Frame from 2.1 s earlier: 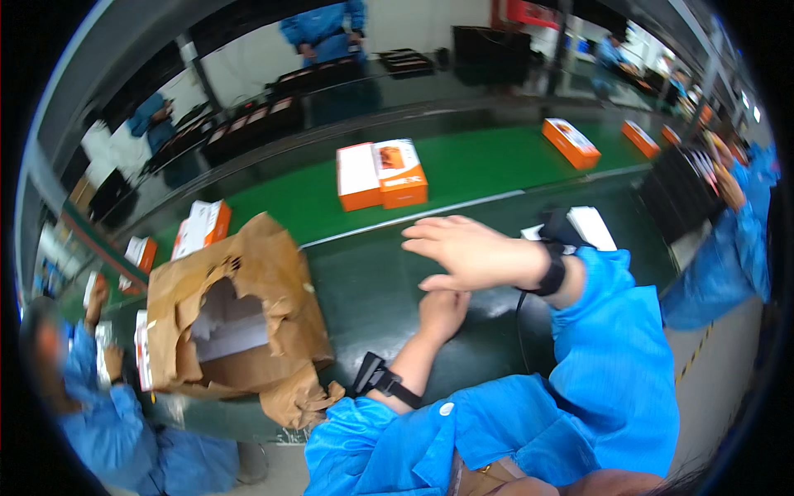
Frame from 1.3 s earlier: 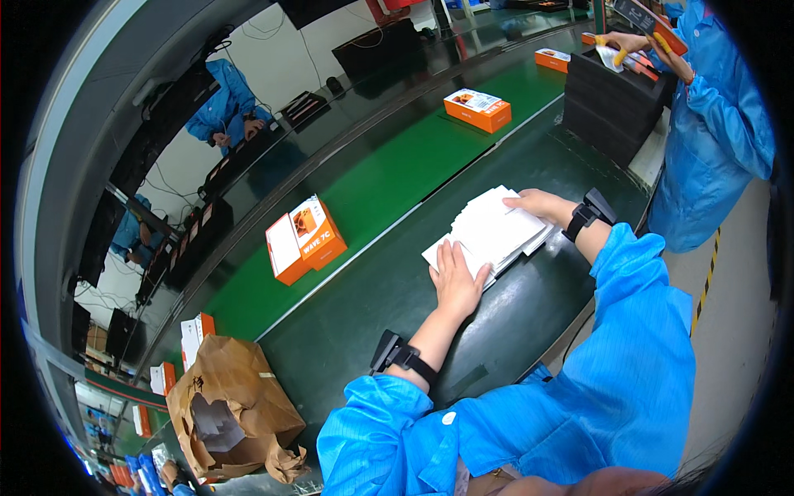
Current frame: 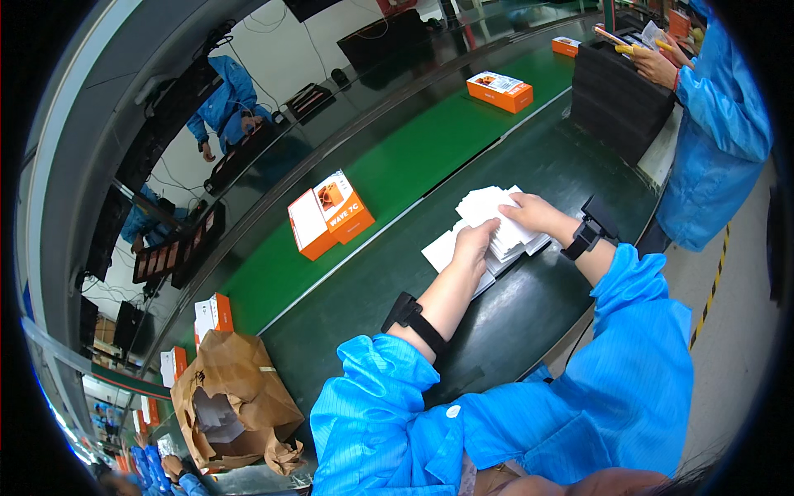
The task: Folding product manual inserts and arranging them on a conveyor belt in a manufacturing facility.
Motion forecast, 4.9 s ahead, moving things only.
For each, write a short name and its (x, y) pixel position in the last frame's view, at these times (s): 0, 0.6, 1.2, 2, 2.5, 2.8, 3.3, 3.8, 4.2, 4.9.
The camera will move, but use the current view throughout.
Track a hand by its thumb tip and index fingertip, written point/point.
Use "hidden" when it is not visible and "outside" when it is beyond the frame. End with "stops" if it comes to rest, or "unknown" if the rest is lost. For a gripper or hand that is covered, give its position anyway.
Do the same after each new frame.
white folding card sleeve: (207, 316) (207, 316) (207, 316) (207, 316) (207, 316) (207, 316) (207, 316) (238, 287) (331, 319) (353, 343)
white manual booklet with card: hidden hidden hidden hidden hidden (404, 280) (373, 292) (340, 377) (326, 360) (325, 333)
stack of small white cards: (494, 219) (435, 254) (432, 261) (408, 273) (395, 280) (395, 301) stops
stack of white manual booklets: hidden (508, 224) (499, 230) (497, 216) (443, 257) (428, 271) (423, 276) stops
left hand: (498, 213)/(495, 211) (446, 266)/(436, 247) (445, 269)/(418, 258) (419, 282)/(401, 271) (404, 284)/(393, 267) (397, 287)/(380, 284) (361, 291)/(365, 295) (244, 291)/(215, 298) (328, 345)/(326, 338) (312, 344)/(320, 333)
right hand: (499, 206)/(510, 195) (449, 258)/(453, 229) (502, 219)/(515, 204) (495, 209)/(492, 203) (434, 252)/(442, 224) (404, 257)/(407, 224) (376, 267)/(371, 237) (338, 367)/(341, 360) (336, 339)/(328, 333) (338, 321)/(341, 308)

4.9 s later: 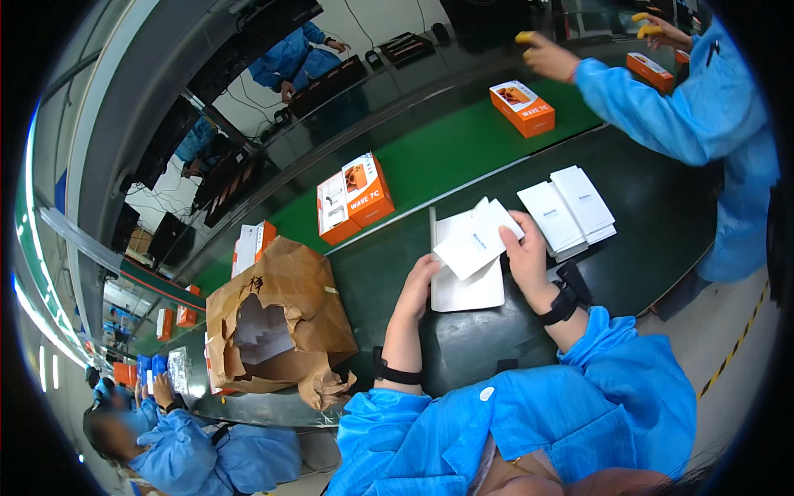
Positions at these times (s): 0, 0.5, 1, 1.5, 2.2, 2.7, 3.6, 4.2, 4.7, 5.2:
white folding card sleeve: (466, 275) (470, 263) (453, 253) (457, 259) (436, 260) (350, 185) (385, 163) (394, 178) stops
white manual booklet with card: (478, 239) (473, 269) hidden hidden hidden hidden hidden hidden hidden hidden
white manual booklet with card: hidden hidden hidden hidden hidden hidden hidden hidden (529, 217) (512, 208)
left hand: (434, 260)/(438, 253) (437, 278)/(450, 258) (454, 273)/(435, 249) (457, 278)/(455, 265) (434, 268)/(435, 261) (447, 256)/(441, 247) (462, 269)/(461, 261) (456, 277)/(454, 265) (456, 273)/(455, 266) (448, 276)/(449, 270)
right hand: (502, 225)/(505, 213) (475, 253)/(472, 235) (459, 271)/(469, 239) (462, 272)/(471, 237) (475, 251)/(452, 238) (404, 195)/(397, 177) (389, 173)/(401, 149) (377, 249)/(376, 215) (535, 242)/(540, 217) (519, 229)/(522, 212)

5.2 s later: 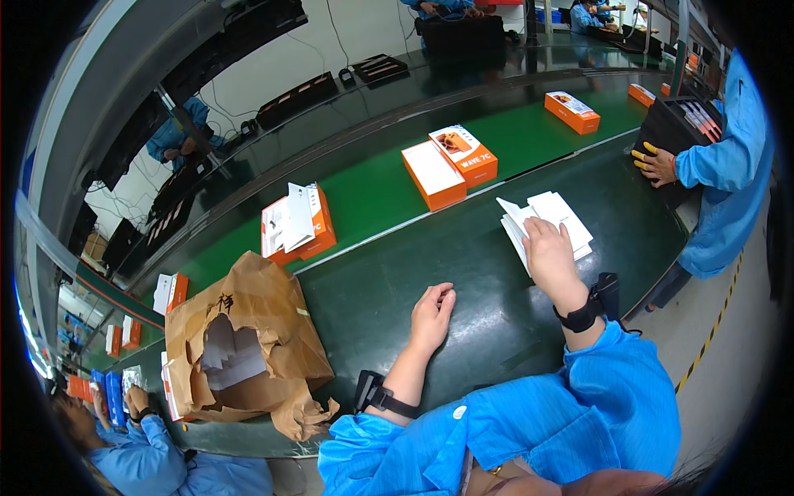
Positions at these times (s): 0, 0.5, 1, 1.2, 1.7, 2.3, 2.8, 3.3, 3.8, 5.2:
white folding card sleeve: (293, 219) (293, 219) (293, 219) (293, 219) (293, 219) (293, 219) (293, 219) (293, 219) (293, 219) (427, 259)
white manual booklet with card: (519, 219) (476, 234) (423, 294) (420, 295) (419, 295) (408, 298) (401, 299) (401, 306) (447, 275) (447, 353)
stack of white manual booklets: (562, 223) (562, 223) (562, 223) (562, 223) (508, 235) (534, 226) (525, 235) stops
left hand: (451, 291)/(450, 285) (448, 291)/(456, 281) (421, 285)/(416, 275) (419, 286)/(414, 277) (417, 287)/(412, 278) (408, 290)/(403, 280) (401, 293)/(394, 284) (402, 300)/(394, 290) (433, 299)/(430, 276) (423, 302)/(388, 263)
right hand: (526, 240)/(528, 223) (503, 262)/(499, 243) (479, 290)/(487, 260) (490, 281)/(487, 261) (520, 235)/(508, 207) (495, 245)/(491, 229) (508, 182)/(505, 164) (468, 246)/(461, 232) (428, 299)/(422, 279) (426, 290)/(416, 291)

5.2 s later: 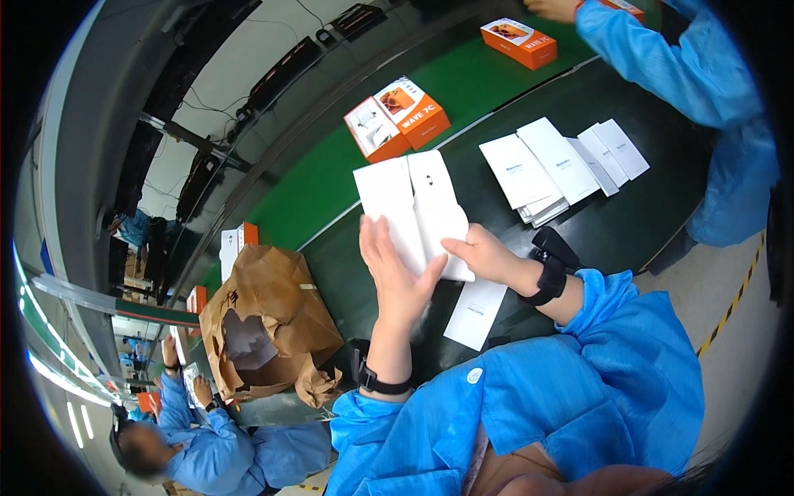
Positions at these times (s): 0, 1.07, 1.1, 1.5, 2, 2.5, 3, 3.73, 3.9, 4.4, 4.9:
white folding card sleeve: (413, 213) (390, 227) (392, 227) (412, 221) (420, 229) (430, 235) (437, 235) (457, 66) (462, 70) (472, 64) (472, 64)
white manual booklet with card: (476, 311) (412, 215) (417, 210) (415, 228) hidden hidden hidden hidden hidden hidden hidden
few loose white cards: (613, 154) (613, 154) (613, 154) (613, 154) (613, 154) (613, 154) (613, 154) (613, 154) (613, 154) (613, 154) (589, 162)
left hand: (440, 256)/(388, 218) (396, 251)/(397, 235) (395, 255)/(395, 236) (397, 251)/(407, 228) (430, 245)/(415, 237) (426, 258)/(431, 245) (424, 261)/(431, 251) (466, 267)/(464, 253) (471, 273)/(469, 260) (456, 268)/(459, 257) (499, 249)/(504, 236)
right hand: (443, 239)/(434, 242) (411, 203)/(408, 198) (417, 193)/(417, 189) (424, 218)/(422, 185) (428, 231)/(428, 193) (433, 247)/(428, 211) (437, 245)/(430, 208) (468, 80)/(464, 79) (473, 86)/(465, 79) (500, 87)/(502, 59) (589, 157)/(603, 136)

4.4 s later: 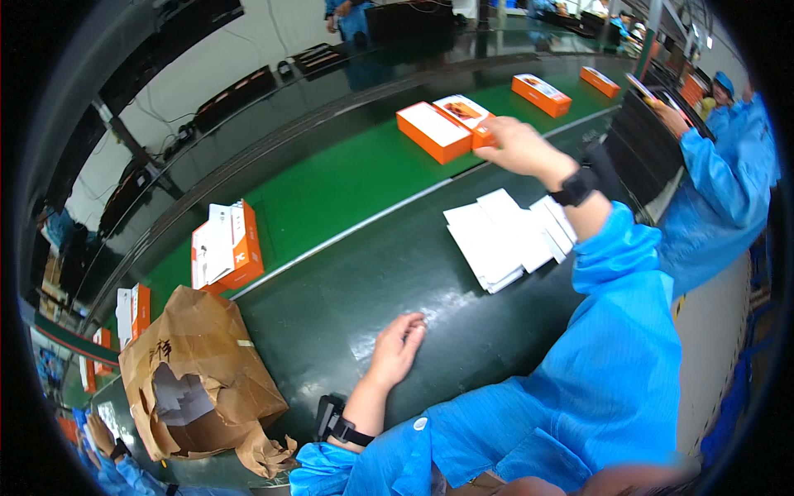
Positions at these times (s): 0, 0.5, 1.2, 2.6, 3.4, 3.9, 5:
white folding card sleeve: (218, 244) (218, 244) (218, 244) (218, 244) (278, 197) (386, 290) (388, 305)
white manual booklet with card: hidden hidden hidden (460, 237) (423, 343) (397, 341) (379, 314)
stack of white manual booklets: (515, 228) (515, 228) (515, 228) (489, 227) (482, 235) stops
left hand: (420, 327)/(420, 315) (470, 306)/(471, 293) (546, 265)/(543, 255) (466, 248)/(447, 250) (286, 200)/(264, 198) (415, 350)/(407, 330) (353, 352)/(345, 300)
right hand: (479, 148)/(483, 122) (540, 220)/(552, 200) (548, 231)/(553, 217) (492, 221)/(499, 195) (430, 324)/(423, 310) (405, 308)/(389, 295) (379, 292)/(380, 275)

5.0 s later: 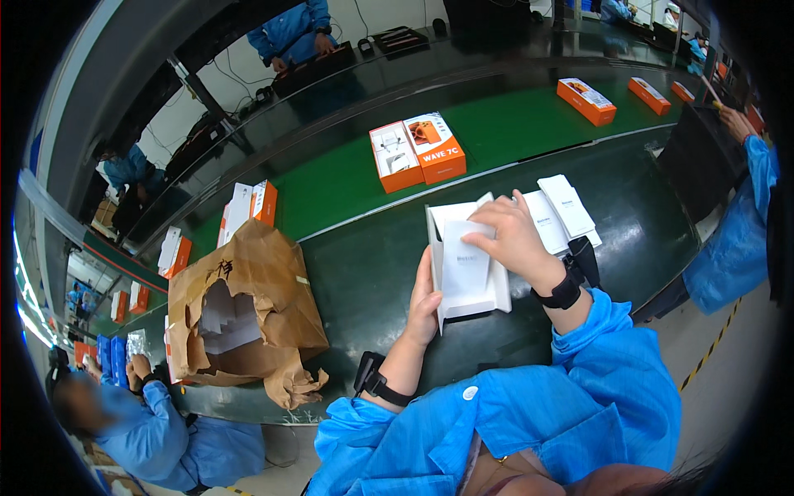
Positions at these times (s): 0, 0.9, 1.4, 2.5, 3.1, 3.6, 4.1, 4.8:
white folding card sleeve: (468, 263) (430, 266) (418, 270) (417, 121) (436, 130) (451, 130) (460, 134) (460, 134)
white manual booklet with card: hidden hidden hidden hidden hidden hidden (504, 229) (401, 275)
left hand: (438, 291)/(433, 244) (423, 277)/(421, 262) (418, 280)/(420, 273) (447, 292)/(443, 277) (446, 300)/(444, 285) (443, 301)/(442, 288) (439, 298)/(439, 285) (399, 277)/(407, 272)
right hand: (470, 239)/(473, 223) (432, 268)/(442, 242) (430, 276)/(431, 243) (435, 119)/(432, 114) (456, 155)/(458, 146) (465, 165)/(449, 137) (510, 267)/(506, 222) (407, 317)/(400, 290)

